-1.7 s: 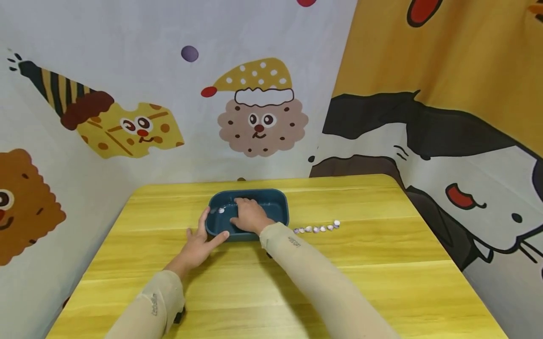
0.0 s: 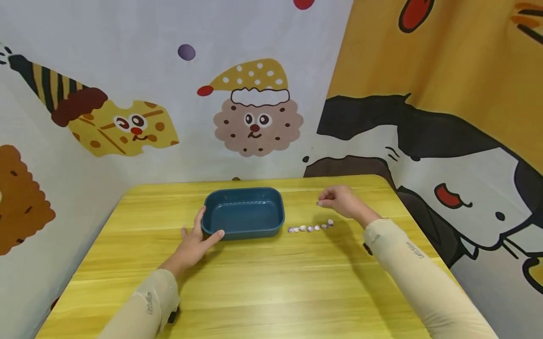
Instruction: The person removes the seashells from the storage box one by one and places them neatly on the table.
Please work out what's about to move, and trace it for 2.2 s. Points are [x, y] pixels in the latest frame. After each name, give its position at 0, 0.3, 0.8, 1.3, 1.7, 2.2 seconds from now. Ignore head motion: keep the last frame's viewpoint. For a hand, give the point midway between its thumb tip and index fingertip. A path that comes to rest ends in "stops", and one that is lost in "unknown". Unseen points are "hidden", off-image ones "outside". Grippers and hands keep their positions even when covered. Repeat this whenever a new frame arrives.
small white and purple seashell: [319, 202] [342, 224] [336, 224] stops
small white and purple seashell: [330, 222] [330, 222] [330, 222] [330, 221] [341, 215] [346, 225]
right hand: [317, 206] [345, 225] [339, 226] [331, 218] [343, 216] [347, 225]

